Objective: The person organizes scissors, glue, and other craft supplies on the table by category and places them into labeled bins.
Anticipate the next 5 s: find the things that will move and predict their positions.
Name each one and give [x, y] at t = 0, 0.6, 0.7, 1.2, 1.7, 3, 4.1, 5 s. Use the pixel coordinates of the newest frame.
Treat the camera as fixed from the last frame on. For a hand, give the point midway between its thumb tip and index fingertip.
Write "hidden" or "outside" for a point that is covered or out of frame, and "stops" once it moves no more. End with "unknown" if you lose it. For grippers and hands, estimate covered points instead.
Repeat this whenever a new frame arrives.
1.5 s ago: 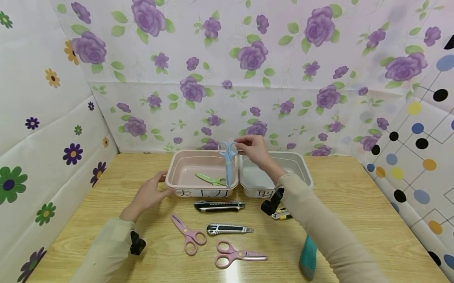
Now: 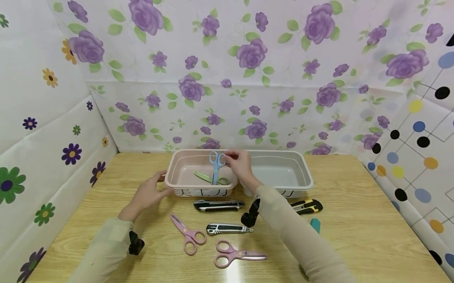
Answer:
light blue scissors: [216, 166] [215, 168] [215, 168] [214, 167] [219, 175] stops
right hand: [221, 154] [219, 157] [219, 157] [219, 158] [223, 156] [235, 178] [254, 244] [249, 253]

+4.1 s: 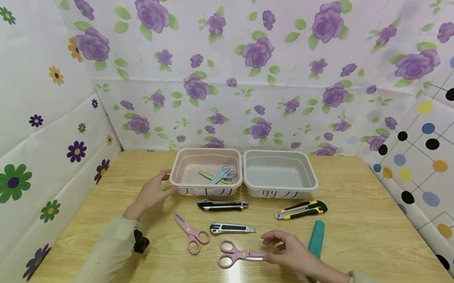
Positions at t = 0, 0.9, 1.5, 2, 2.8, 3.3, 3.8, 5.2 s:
pink scissors with printed blade cover: [240, 255] [240, 255] [241, 254] [241, 252] [241, 252] [240, 248] [242, 241] [242, 189]
right hand: [258, 245] [253, 254] [254, 254] [254, 249] [256, 245] [254, 240] [257, 230] [259, 182]

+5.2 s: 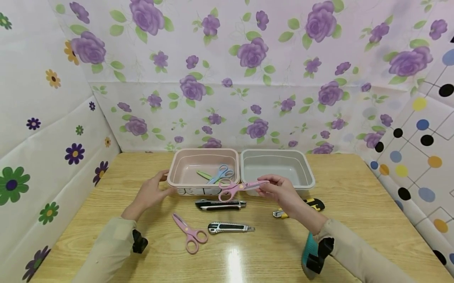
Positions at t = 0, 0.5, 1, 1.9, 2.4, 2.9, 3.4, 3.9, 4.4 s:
pink scissors with printed blade cover: [239, 188] [234, 178] [232, 169] [218, 163] [216, 164] [212, 167] [207, 171] [205, 175] [207, 176]
right hand: [255, 181] [250, 173] [245, 167] [231, 160] [227, 160] [222, 161] [214, 164] [211, 169] [214, 171]

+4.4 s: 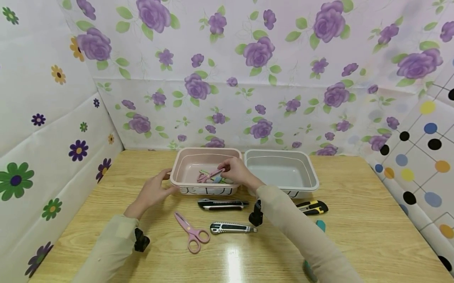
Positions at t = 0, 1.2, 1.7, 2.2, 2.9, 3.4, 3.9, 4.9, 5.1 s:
plain pink scissors: [192, 232] [192, 232] [192, 232] [192, 232] [191, 232] [191, 232] [191, 231] [194, 223] [197, 221]
right hand: [217, 171] [220, 174] [208, 207] [203, 228] [192, 235] [196, 237] [196, 234] [199, 225] [202, 224]

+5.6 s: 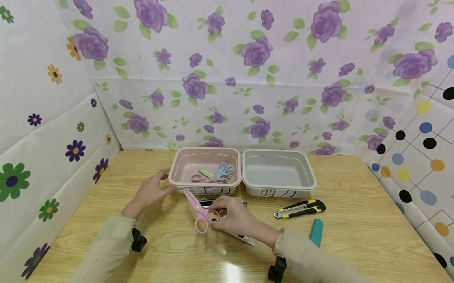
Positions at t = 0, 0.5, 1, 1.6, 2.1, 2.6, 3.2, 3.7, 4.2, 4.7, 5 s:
plain pink scissors: [201, 211] [207, 198] [211, 187] [214, 172] [217, 168] [216, 169] [216, 169] [215, 176] [210, 178] stops
right hand: [207, 215] [212, 204] [216, 191] [220, 176] [221, 170] [220, 170] [219, 168] [219, 169] [217, 164] [222, 164] [224, 164]

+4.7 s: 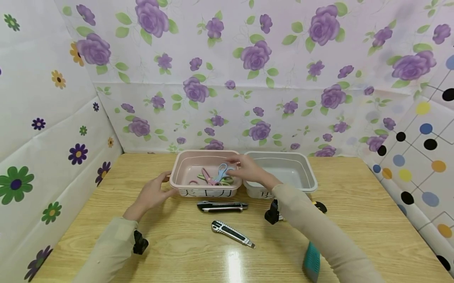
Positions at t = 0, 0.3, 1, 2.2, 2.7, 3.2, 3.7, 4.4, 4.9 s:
white and black utility knife: [232, 233] [232, 233] [232, 233] [232, 233] [232, 233] [232, 233] [231, 233] [231, 230] [235, 221]
right hand: [222, 166] [224, 166] [232, 185] [241, 230] [238, 235] [236, 236] [237, 234] [235, 228] [239, 220]

